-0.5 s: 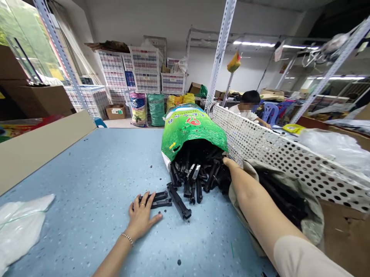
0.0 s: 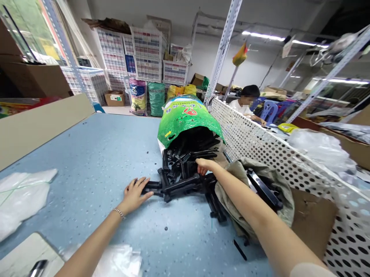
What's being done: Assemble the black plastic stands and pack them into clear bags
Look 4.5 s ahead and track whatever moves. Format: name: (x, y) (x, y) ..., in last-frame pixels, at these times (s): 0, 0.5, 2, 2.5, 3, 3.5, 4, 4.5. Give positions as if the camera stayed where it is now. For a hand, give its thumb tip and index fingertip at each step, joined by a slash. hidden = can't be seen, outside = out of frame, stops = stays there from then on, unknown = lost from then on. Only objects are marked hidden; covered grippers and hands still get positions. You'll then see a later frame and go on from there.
grey-green woven sack: (257, 196) (257, 196) (257, 196) (257, 196) (257, 196) (248, 192) (269, 182) (259, 197)
black plastic stand: hidden hidden outside (155, 274) (192, 230) (246, 181) hidden hidden
left hand: (150, 192)/(149, 180) (169, 208)/(172, 189) (159, 269)/(162, 266) unknown
right hand: (195, 165)/(197, 166) (182, 180)/(183, 176) (171, 263)/(170, 266) outside (206, 274)/(206, 233) (255, 183)/(252, 174) (301, 143)/(297, 139) (260, 173)/(259, 169)

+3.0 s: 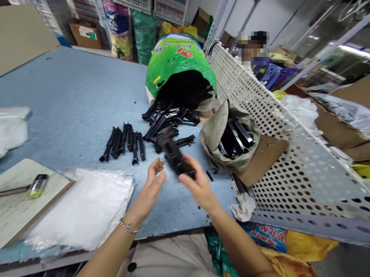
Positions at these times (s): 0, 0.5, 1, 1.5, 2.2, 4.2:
grey-green woven sack: (230, 140) (228, 138) (247, 129) (235, 141) (236, 136) (236, 136)
black plastic stand: (175, 154) (228, 127) hidden hidden hidden hidden
left hand: (161, 172)/(160, 161) (216, 151)/(206, 143) (242, 110)/(231, 116) (234, 144)/(228, 148) (155, 177)/(156, 174) (150, 212)/(141, 187)
right hand: (183, 177)/(186, 157) (236, 126)/(235, 121) (289, 91)/(287, 89) (242, 121)/(242, 119) (163, 181)/(159, 178) (149, 203)/(153, 216)

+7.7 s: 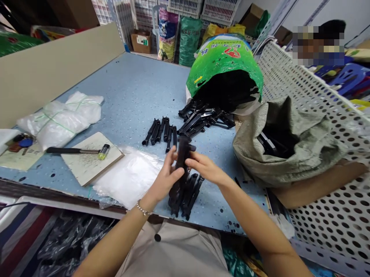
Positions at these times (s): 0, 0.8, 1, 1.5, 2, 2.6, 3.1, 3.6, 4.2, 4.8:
black plastic stand: (182, 160) (171, 168) (171, 180) hidden hidden hidden hidden hidden hidden hidden
black plastic stand: hidden hidden hidden (166, 164) (170, 165) (175, 181) hidden hidden hidden hidden
black plastic stand: hidden hidden hidden hidden hidden (189, 131) (194, 149) (184, 160) (170, 176) (159, 222)
left hand: (182, 169)/(177, 153) (170, 162)/(173, 161) (171, 175)/(169, 168) (162, 156)/(164, 150) (174, 158)/(173, 151) (173, 175)/(171, 176) (189, 162)/(188, 150) (186, 163)/(186, 166) (171, 167)/(174, 170) (159, 200)/(166, 227)
right hand: (189, 156)/(183, 156) (174, 194)/(179, 191) (174, 163)/(177, 164) (177, 160)/(175, 162) (182, 163)/(182, 173) (195, 135)/(189, 130) (199, 139)/(195, 136) (197, 147)/(195, 159) (215, 197)/(220, 184) (182, 215)/(173, 198)

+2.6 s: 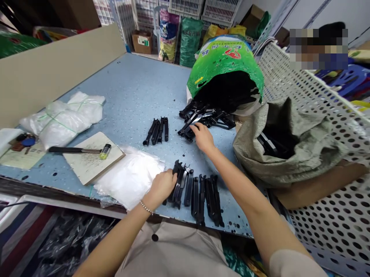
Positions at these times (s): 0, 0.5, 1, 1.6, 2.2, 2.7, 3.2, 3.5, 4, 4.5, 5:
black plastic stand: (190, 131) (195, 149) (185, 160) (171, 175) (160, 220) (167, 176) (158, 195) (149, 198) (144, 198) (143, 186) (122, 196)
clear plastic bag: hidden hidden hidden hidden hidden (139, 178) (134, 182) (131, 187) (131, 183) (139, 177) (121, 192)
left hand: (174, 174)/(172, 176) (190, 162)/(188, 149) (187, 162)/(187, 165) (172, 167)/(174, 170) (160, 199)/(167, 225) (140, 184)/(137, 189) (129, 183)/(130, 182) (124, 184)/(132, 173) (128, 204)/(135, 186) (134, 214)/(137, 190) (119, 230)/(130, 214)
right hand: (196, 135)/(190, 130) (199, 138)/(195, 136) (198, 146)/(195, 158) (215, 196)/(220, 184) (183, 214)/(174, 197) (172, 192)/(171, 191) (168, 198)/(159, 214) (161, 198)/(149, 219) (156, 199)/(149, 215) (155, 191)/(152, 202) (138, 219)/(136, 204)

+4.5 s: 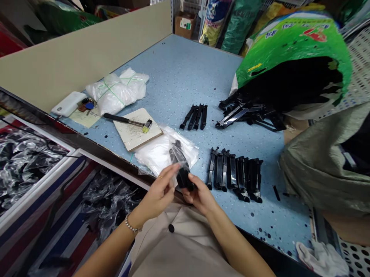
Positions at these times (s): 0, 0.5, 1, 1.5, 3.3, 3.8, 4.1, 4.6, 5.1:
black plastic stand: (182, 165) (164, 169) hidden hidden hidden hidden hidden hidden hidden
clear plastic bag: (179, 156) (163, 165) hidden hidden hidden hidden hidden hidden hidden
clear plastic bag: hidden hidden (172, 159) (177, 162) (189, 160) (133, 213) hidden hidden hidden
black plastic stand: (213, 168) (213, 168) (213, 168) (213, 168) (192, 162) (133, 215) hidden hidden hidden
black plastic stand: hidden hidden hidden hidden (228, 174) (225, 173) (219, 171) (212, 173) (197, 175)
left hand: (171, 188)/(180, 167) (160, 198)/(170, 187) (146, 191)/(143, 195) (172, 156)/(168, 157) (186, 199)/(198, 180) (136, 212)/(134, 215) (177, 173)/(176, 172) (178, 162)/(168, 164) (177, 161)/(172, 161)
right hand: (191, 173)/(186, 183) (178, 194)/(173, 180) (189, 157)/(190, 164) (198, 156)/(200, 165) (188, 180)/(186, 183) (229, 183)/(233, 173) (224, 183)/(226, 169) (212, 184)/(206, 183) (204, 186)/(199, 186)

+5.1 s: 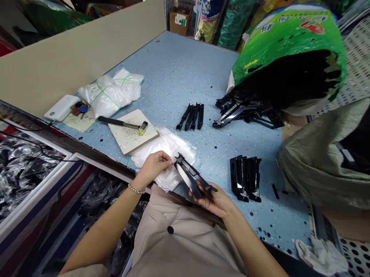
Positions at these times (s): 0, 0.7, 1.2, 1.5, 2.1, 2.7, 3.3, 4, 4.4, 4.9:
black plastic stand: (194, 178) (190, 178) (192, 171) (177, 171) hidden hidden hidden hidden hidden hidden
black plastic stand: (239, 178) (239, 178) (239, 178) (239, 178) (233, 179) (217, 176) (202, 182) (195, 182) (200, 183) (196, 180)
clear plastic bag: hidden hidden hidden hidden hidden (173, 163) (172, 170) (171, 169) (170, 170) (175, 166)
left hand: (173, 163)/(169, 163) (158, 161)/(164, 162) (166, 176)/(177, 153) (178, 208)/(190, 192) unknown
right hand: (202, 188)/(197, 188) (196, 189)/(185, 188) (191, 179)/(181, 178) (181, 196)/(176, 186) (241, 171)/(226, 163) (220, 184)/(213, 185) (208, 191)/(201, 193) (200, 190)/(189, 194) (201, 192)/(189, 194) (201, 189)/(190, 188)

